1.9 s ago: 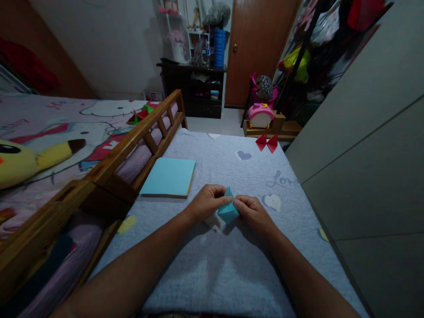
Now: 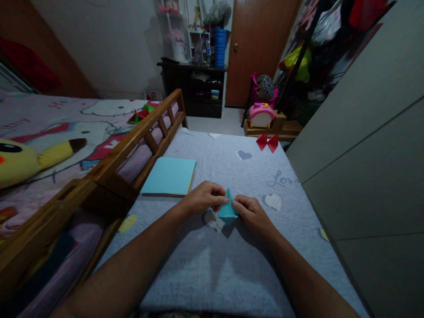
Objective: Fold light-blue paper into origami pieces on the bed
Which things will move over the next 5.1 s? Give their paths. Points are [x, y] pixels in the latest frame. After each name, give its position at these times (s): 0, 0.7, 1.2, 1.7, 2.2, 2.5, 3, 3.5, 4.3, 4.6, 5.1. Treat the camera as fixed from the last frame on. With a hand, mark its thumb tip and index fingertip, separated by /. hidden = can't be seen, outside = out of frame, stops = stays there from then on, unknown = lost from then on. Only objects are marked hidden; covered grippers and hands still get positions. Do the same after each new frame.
folded light-blue origami paper: [228, 208] [228, 213] [227, 214] [227, 211] [229, 209] [228, 200] [226, 199] [225, 203] [224, 208] [224, 210] [224, 214]
right hand: [232, 202]/[234, 214] [230, 204]/[230, 215] [230, 200]/[233, 214] [230, 207]/[232, 216] [230, 206]/[230, 213] [237, 209]/[235, 199] [234, 206]/[230, 208] [231, 206]/[232, 210] [230, 204]/[234, 208] [230, 204]/[231, 210] [228, 205]/[230, 212]

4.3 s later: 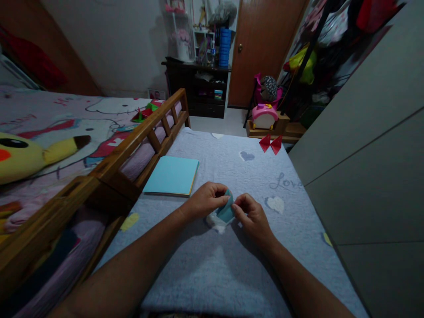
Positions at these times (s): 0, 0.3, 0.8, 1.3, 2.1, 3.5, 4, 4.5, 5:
folded light-blue origami paper: [227, 209] [227, 211] [227, 215] [230, 214] [228, 200] [237, 208] [239, 203] [242, 208] [242, 201]
left hand: [230, 201]/[229, 206] [232, 197]/[229, 207] [234, 201]/[231, 205] [236, 198]/[234, 200] [236, 198]/[232, 198] [237, 217]/[233, 219] [241, 213]/[234, 216] [238, 208]/[233, 216] [238, 205]/[232, 211]
right hand: [233, 205]/[236, 209] [233, 206]/[233, 211] [231, 206]/[232, 213] [234, 200]/[236, 210] [235, 201]/[234, 208] [244, 196]/[246, 201] [233, 205]/[240, 209] [238, 200]/[242, 205] [256, 188]/[255, 191]

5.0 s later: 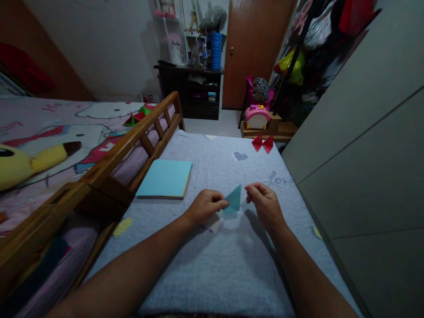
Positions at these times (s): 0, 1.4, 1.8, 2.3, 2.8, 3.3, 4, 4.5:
folded light-blue origami paper: [234, 200] [229, 193] [224, 209] [223, 208] [224, 210] [224, 206] stops
left hand: [230, 204]/[225, 211] [223, 202]/[229, 191] [216, 205]/[225, 204] [216, 209]/[223, 204] [219, 206]/[221, 204] [220, 199]/[218, 201] [217, 199]/[219, 201] [216, 209]/[217, 209]
right hand: [247, 187]/[246, 190] [236, 200]/[230, 199] [235, 211]/[226, 203] [230, 207]/[226, 204] [233, 202]/[229, 204] [232, 200]/[231, 201] [228, 199]/[227, 202] [233, 201]/[229, 187]

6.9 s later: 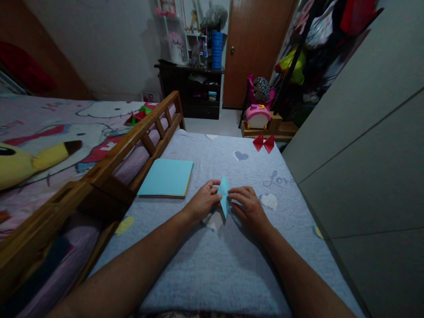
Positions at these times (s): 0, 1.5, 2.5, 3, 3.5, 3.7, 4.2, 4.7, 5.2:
left hand: [226, 198]/[224, 185] [219, 200]/[220, 202] [218, 196]/[220, 196] [218, 210]/[220, 208] [218, 212]/[219, 211] [215, 211]/[216, 211] [218, 198]/[217, 193] [219, 198]/[221, 199] [222, 197]/[221, 197]
right hand: [231, 202]/[225, 199] [229, 201]/[226, 201] [229, 204]/[225, 203] [232, 210]/[223, 204] [237, 210]/[228, 205] [239, 210]/[231, 207] [234, 201]/[231, 196] [237, 202]/[233, 201] [233, 201]/[240, 180]

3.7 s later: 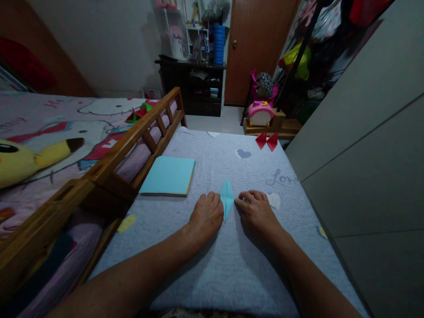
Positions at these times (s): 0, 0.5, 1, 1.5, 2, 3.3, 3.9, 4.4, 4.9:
folded light-blue origami paper: [227, 199] [227, 198] [228, 200] [231, 193] [233, 199] [229, 198] [230, 196] [231, 197] [235, 192]
left hand: [218, 210]/[218, 210] [220, 196]/[220, 192] [221, 197]/[224, 197] [225, 195]/[224, 196] [234, 195]/[234, 191] [232, 191]/[230, 189] [230, 192]/[225, 184] [232, 194]/[229, 187] [233, 192]/[228, 190]
right hand: [242, 208]/[234, 205] [237, 200]/[234, 194] [239, 200]/[235, 200] [236, 200]/[243, 179] [237, 194]/[239, 191] [238, 196]/[238, 192] [238, 196]/[238, 193] [237, 198]/[237, 192] [241, 194]/[242, 197]

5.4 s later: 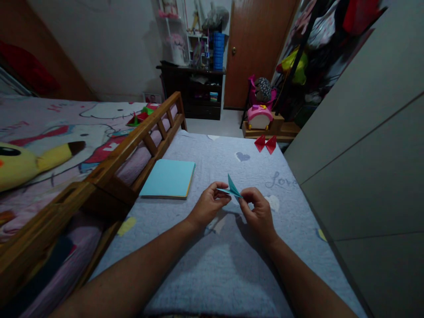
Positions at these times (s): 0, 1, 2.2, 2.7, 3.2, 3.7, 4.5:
folded light-blue origami paper: [233, 191] [232, 201] stops
left hand: [234, 199]/[227, 189] [232, 196]/[229, 194] [233, 209]/[237, 194] [228, 208]/[235, 205] [226, 210]/[234, 209] stops
right hand: [240, 199]/[239, 199] [241, 199]/[238, 198] [240, 206]/[237, 204] [240, 204]/[237, 202] [239, 207]/[235, 190] [238, 208]/[232, 194] [238, 208]/[235, 195]

